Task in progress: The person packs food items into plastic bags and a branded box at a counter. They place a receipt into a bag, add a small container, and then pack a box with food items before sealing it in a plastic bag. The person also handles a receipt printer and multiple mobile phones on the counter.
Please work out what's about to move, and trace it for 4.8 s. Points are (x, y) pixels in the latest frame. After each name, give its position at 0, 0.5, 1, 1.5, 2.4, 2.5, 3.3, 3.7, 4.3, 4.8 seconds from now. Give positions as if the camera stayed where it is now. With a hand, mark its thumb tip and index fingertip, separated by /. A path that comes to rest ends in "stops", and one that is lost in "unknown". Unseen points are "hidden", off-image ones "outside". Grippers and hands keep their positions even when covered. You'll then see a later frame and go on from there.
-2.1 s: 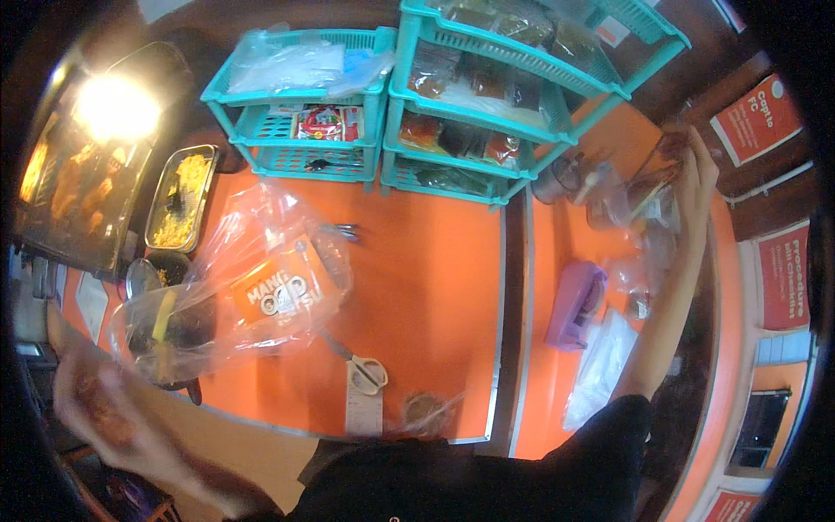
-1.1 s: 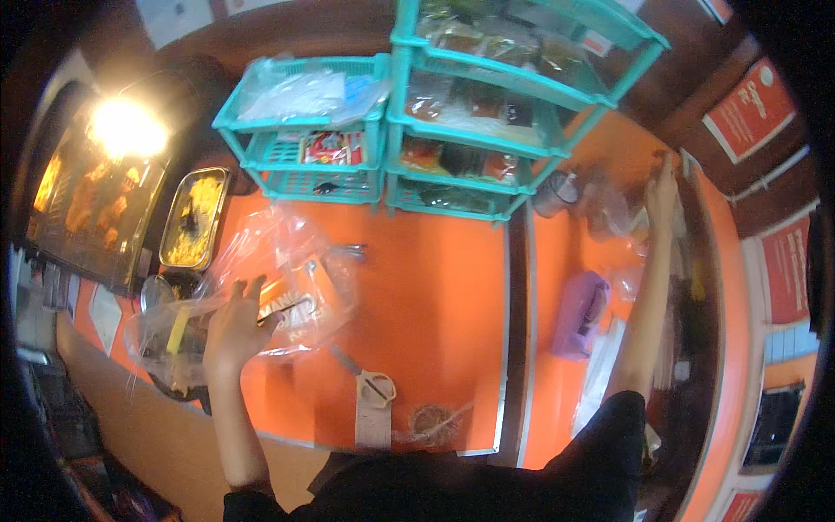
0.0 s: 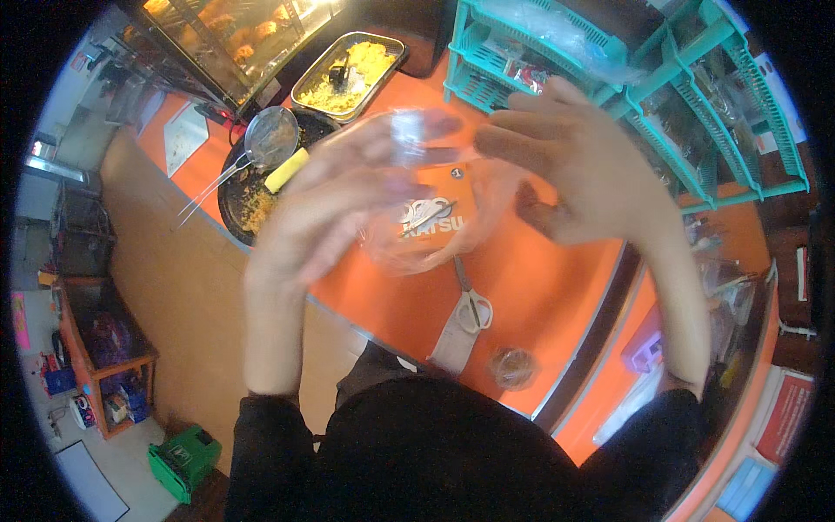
orange Mang Katsu food box: (431, 213) (409, 225) (395, 232) (422, 230) (432, 216) (433, 216) (359, 229) (388, 169) (412, 209) (375, 211)
clear plastic carrier bag: (424, 196) (418, 234) (400, 254) (380, 225) (392, 238) (398, 240) (454, 269) (451, 187) (503, 229) (447, 220)
left hand: (386, 169)/(421, 122) (441, 245)/(455, 214) (357, 310)/(342, 261) (398, 249)/(381, 223) (412, 237)/(396, 228) (412, 233)/(396, 224) (480, 144)/(431, 126) (494, 141)/(467, 98) (457, 163)/(470, 128) (373, 167)/(372, 145)
right hand: (533, 187)/(490, 142) (415, 254)/(445, 195) (418, 237)/(421, 224) (399, 234)/(402, 203) (406, 256)/(410, 218) (418, 258)/(423, 218) (497, 205)/(543, 172) (450, 161)/(444, 139) (442, 278)/(394, 276) (461, 290)/(446, 326)

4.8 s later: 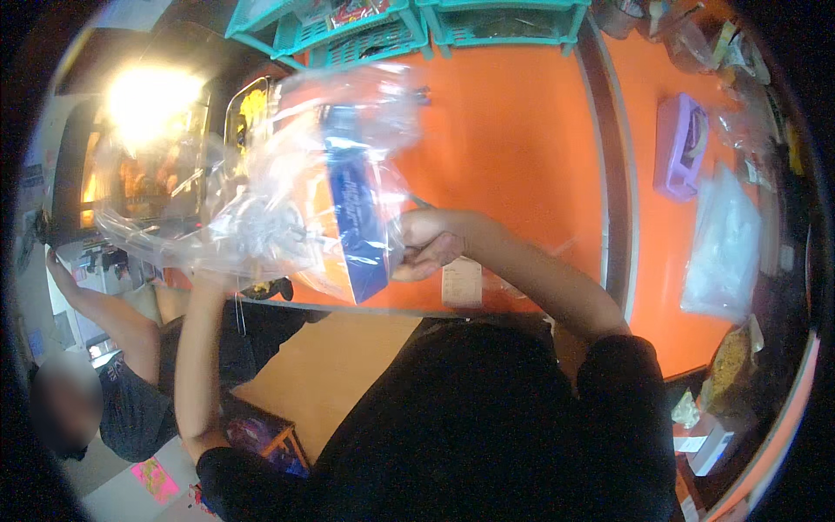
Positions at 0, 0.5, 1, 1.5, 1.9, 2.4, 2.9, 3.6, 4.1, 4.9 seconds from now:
orange Mang Katsu food box: (333, 209) (343, 218) (369, 226) (360, 224) (368, 221) (367, 215) (371, 224) (368, 220) (363, 216) (373, 224)
clear plastic carrier bag: (300, 196) (313, 205) (332, 234) (330, 237) (337, 233) (329, 223) (346, 210) (339, 208) (325, 229) (329, 227)
left hand: (259, 197)/(256, 179) (306, 225)/(304, 215) (341, 238)/(346, 245) (329, 239)/(345, 229) (338, 236)/(346, 242) (340, 231)/(344, 233) (348, 227)/(339, 213) (340, 229)/(329, 224) (337, 233)/(333, 231) (338, 235)/(323, 222)
right hand: (370, 236)/(374, 277) (502, 90)/(480, 101) (623, 2)/(633, 4) outside/(636, 1) outside (352, 256)/(352, 252) (357, 251)/(360, 251) (348, 250)/(348, 239) (352, 245)/(349, 238) (343, 231)/(346, 227)

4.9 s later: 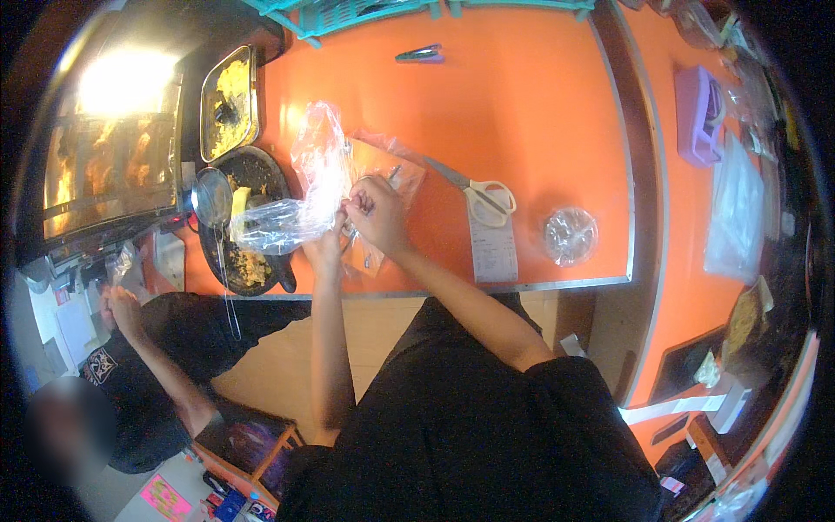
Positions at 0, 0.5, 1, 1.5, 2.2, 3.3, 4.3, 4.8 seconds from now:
orange Mang Katsu food box: (382, 196) (383, 192) (378, 193) (380, 195) (367, 230) (360, 227) (358, 212) (358, 212)
clear plastic carrier bag: (333, 202) (332, 198) (328, 196) (333, 196) (346, 193) (339, 200) (334, 196) (336, 227)
left hand: (343, 212)/(323, 199) (343, 209)/(332, 196) (343, 208)/(326, 196) (353, 211)/(338, 196) (366, 199)/(349, 180) (363, 206)/(347, 189) (324, 176)/(301, 166) (352, 222)/(347, 191)
right hand: (352, 205)/(356, 200) (353, 202)/(358, 198) (349, 205)/(354, 200) (360, 199)/(354, 187) (376, 201)/(379, 193) (361, 203)/(365, 192) (327, 183)/(317, 140) (338, 193)/(313, 171)

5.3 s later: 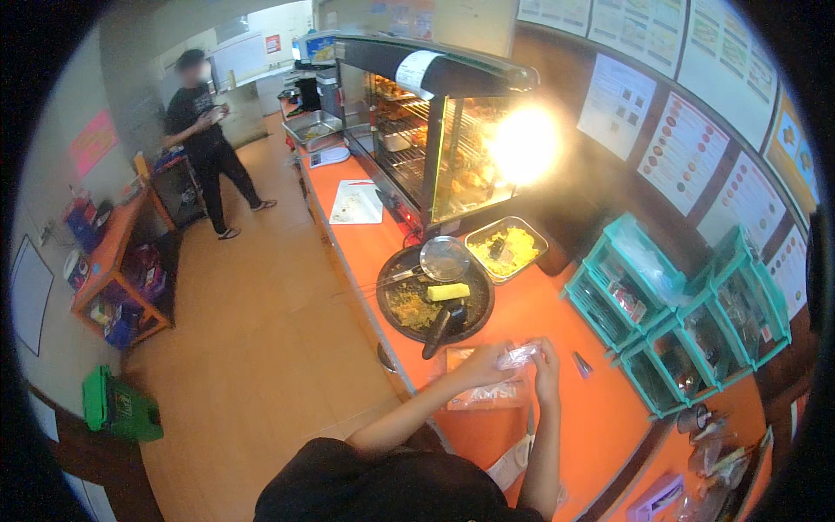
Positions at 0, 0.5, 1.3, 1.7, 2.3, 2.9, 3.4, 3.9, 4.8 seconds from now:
clear plastic carrier bag: (496, 372) (494, 373) (489, 386) (495, 394) (494, 394) (492, 394) (492, 394) (495, 395) (500, 392)
left hand: (515, 372)/(516, 358) (511, 356)/(521, 361) (525, 460)/(525, 450) (520, 478)/(519, 466) (513, 481)/(515, 472) (519, 477)/(518, 470) (517, 479)/(516, 470) (516, 476)/(517, 473) (513, 446)/(504, 441)
right hand: (531, 353)/(529, 350) (540, 405)/(558, 380) (569, 506)/(575, 499) (570, 503)/(572, 501) (575, 502)/(581, 502) (576, 496)/(571, 507) (561, 508)/(567, 509) (555, 496)/(559, 493) (561, 487)/(563, 483)

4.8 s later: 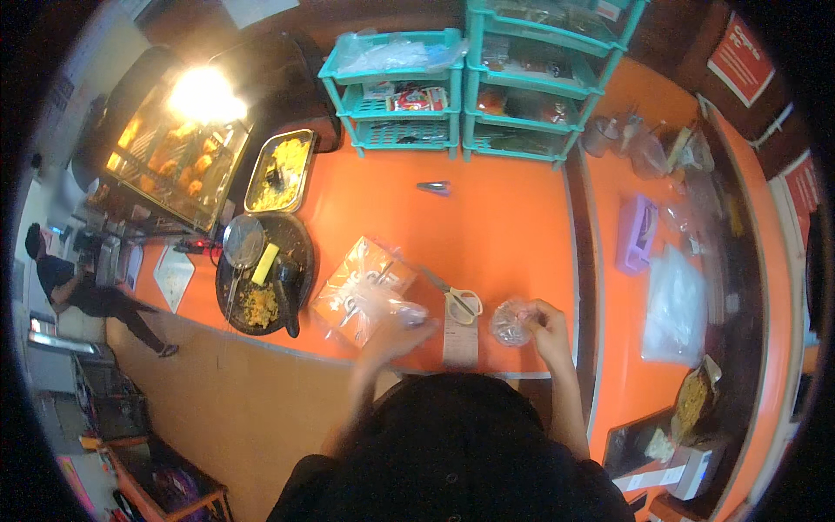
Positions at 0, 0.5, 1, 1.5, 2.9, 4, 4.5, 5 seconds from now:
small round container in clear plastic wrap: (513, 322) (426, 328) (424, 342) hidden (397, 347) (416, 333) stops
left hand: (433, 327)/(424, 328) (393, 329)/(382, 312) (420, 337)/(410, 322) (416, 337)/(413, 323) (375, 347)/(375, 330) (401, 331)/(403, 322) stops
right hand: (518, 317)/(517, 312) (428, 339)/(429, 326) (420, 343)/(408, 330) (414, 331)/(386, 315) (607, 136)/(606, 133) (619, 110)/(624, 105) (526, 241)/(526, 240) (504, 278)/(509, 274)

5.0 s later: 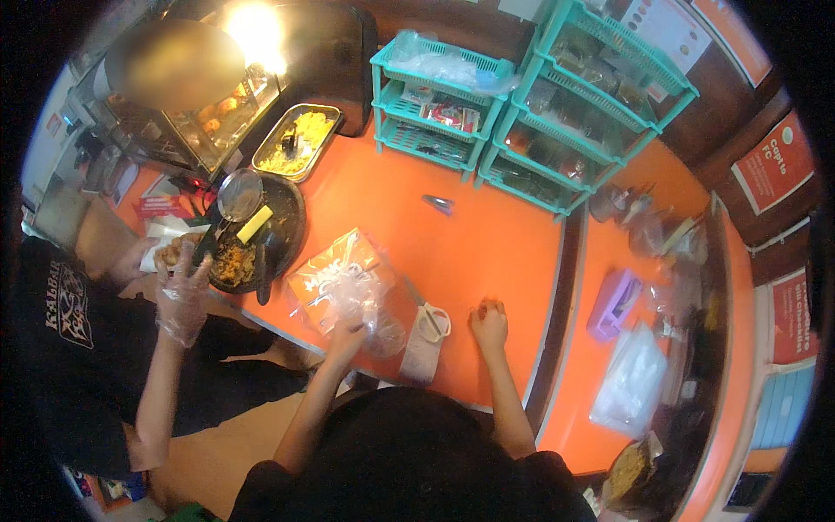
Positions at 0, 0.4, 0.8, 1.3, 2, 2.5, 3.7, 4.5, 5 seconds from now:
small round container in clear plastic wrap: (384, 337) (387, 336) (387, 339) (388, 339) (388, 340) (391, 335) (399, 329) (390, 338) (384, 345)
left hand: (368, 328)/(375, 327) (373, 326)/(380, 321) (378, 333)/(383, 327) (366, 337)/(366, 326) (369, 328)/(366, 326) (378, 323)/(374, 314) (391, 322)/(387, 317) (403, 328)/(397, 318) (390, 335)/(384, 315)
right hand: (478, 308)/(484, 306) (481, 319)/(485, 317) (416, 349)/(421, 346) (398, 330)/(394, 322) (389, 326)/(381, 324) (393, 314)/(394, 308) (402, 300)/(404, 302) (404, 306)/(400, 308) (452, 309)/(451, 309)

